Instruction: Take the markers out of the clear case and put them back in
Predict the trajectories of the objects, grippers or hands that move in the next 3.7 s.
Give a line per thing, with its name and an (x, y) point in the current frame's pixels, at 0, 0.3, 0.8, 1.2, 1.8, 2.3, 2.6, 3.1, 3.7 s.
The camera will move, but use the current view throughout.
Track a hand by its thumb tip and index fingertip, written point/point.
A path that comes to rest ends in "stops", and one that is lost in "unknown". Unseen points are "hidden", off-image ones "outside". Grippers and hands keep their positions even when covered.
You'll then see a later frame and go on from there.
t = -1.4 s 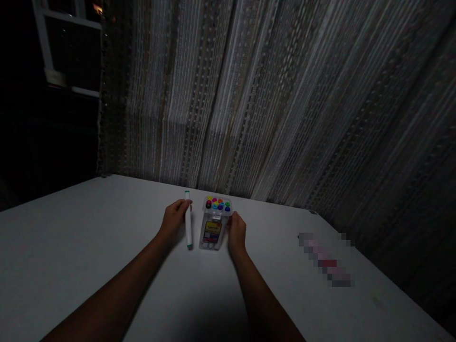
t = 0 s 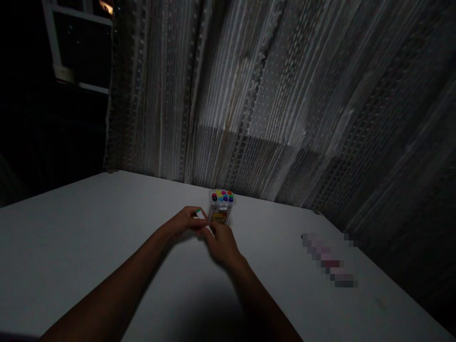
left hand: (209, 223)/(206, 221) (210, 229)/(206, 231) (210, 228)/(204, 229) (209, 229)/(203, 231) (211, 227)/(206, 230) (213, 224)/(209, 232) stops
right hand: (204, 227)/(203, 232) (203, 233)/(197, 238) (204, 233)/(202, 235) (203, 232)/(201, 232) (205, 232)/(202, 232) (204, 233)/(202, 238) (204, 234)/(202, 238) (205, 233)/(201, 243) (205, 234)/(200, 245)

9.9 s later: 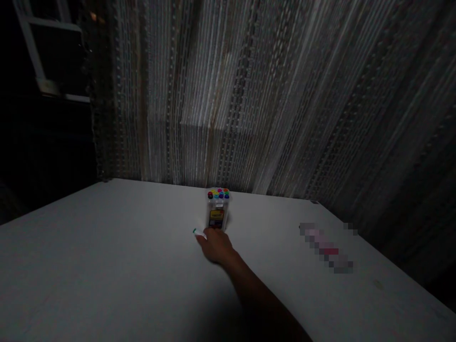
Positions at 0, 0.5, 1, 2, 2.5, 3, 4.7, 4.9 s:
white marker with green ends: (205, 237) (202, 238) (203, 236) (204, 238) (213, 242) (214, 243) (211, 264) (209, 265)
right hand: (197, 236)/(202, 239) (197, 237)/(202, 240) (198, 236)/(203, 240) (197, 237)/(202, 240) (201, 241)/(204, 240) (205, 242)/(204, 241) (180, 240)/(178, 232) (197, 236)/(199, 230)

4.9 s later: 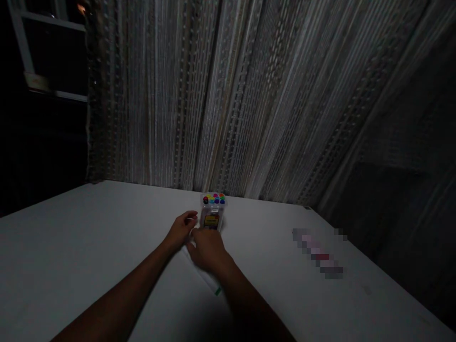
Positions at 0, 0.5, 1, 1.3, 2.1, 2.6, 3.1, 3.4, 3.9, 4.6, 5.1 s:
white marker with green ends: (202, 272) (196, 260) (191, 250) (191, 251) hidden hidden (207, 270) (215, 258) (223, 175) (210, 196) hidden
left hand: (197, 221)/(198, 215) (200, 227)/(201, 216) (175, 265)/(178, 244) (142, 262)/(151, 251) (207, 225)/(205, 208) (208, 225)/(205, 209) (206, 226)/(205, 210) (205, 227)/(203, 211) (206, 230)/(206, 214) (207, 229)/(208, 210) (208, 211)/(204, 195)
right hand: (190, 241)/(192, 236) (188, 256)/(192, 250) (188, 254)/(191, 249) (189, 254)/(192, 249) (189, 252)/(191, 248) (189, 253)/(190, 247) (190, 253)/(189, 246) (193, 239)/(197, 247) (230, 152)/(233, 166) (207, 194)/(206, 197) (222, 205)/(213, 201)

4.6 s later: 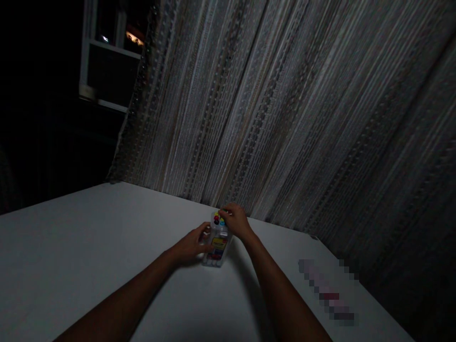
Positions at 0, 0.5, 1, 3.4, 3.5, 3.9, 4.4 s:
left hand: (215, 247)/(216, 227) (219, 229)/(215, 211) (211, 223)/(206, 207) (208, 222)/(209, 210) (208, 222)/(209, 209) (209, 221)/(208, 208) (212, 226)/(206, 207)
right hand: (219, 211)/(218, 214) (234, 226)/(223, 219) (208, 238)/(216, 226) (209, 239)/(223, 220) (210, 238)/(226, 218) (217, 236)/(219, 223) (209, 238)/(222, 219)

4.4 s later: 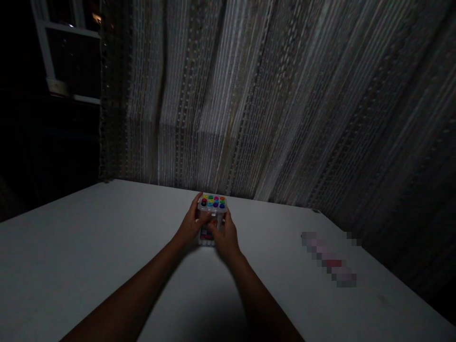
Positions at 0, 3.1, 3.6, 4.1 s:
left hand: (210, 210)/(203, 193) (210, 208)/(209, 202) stops

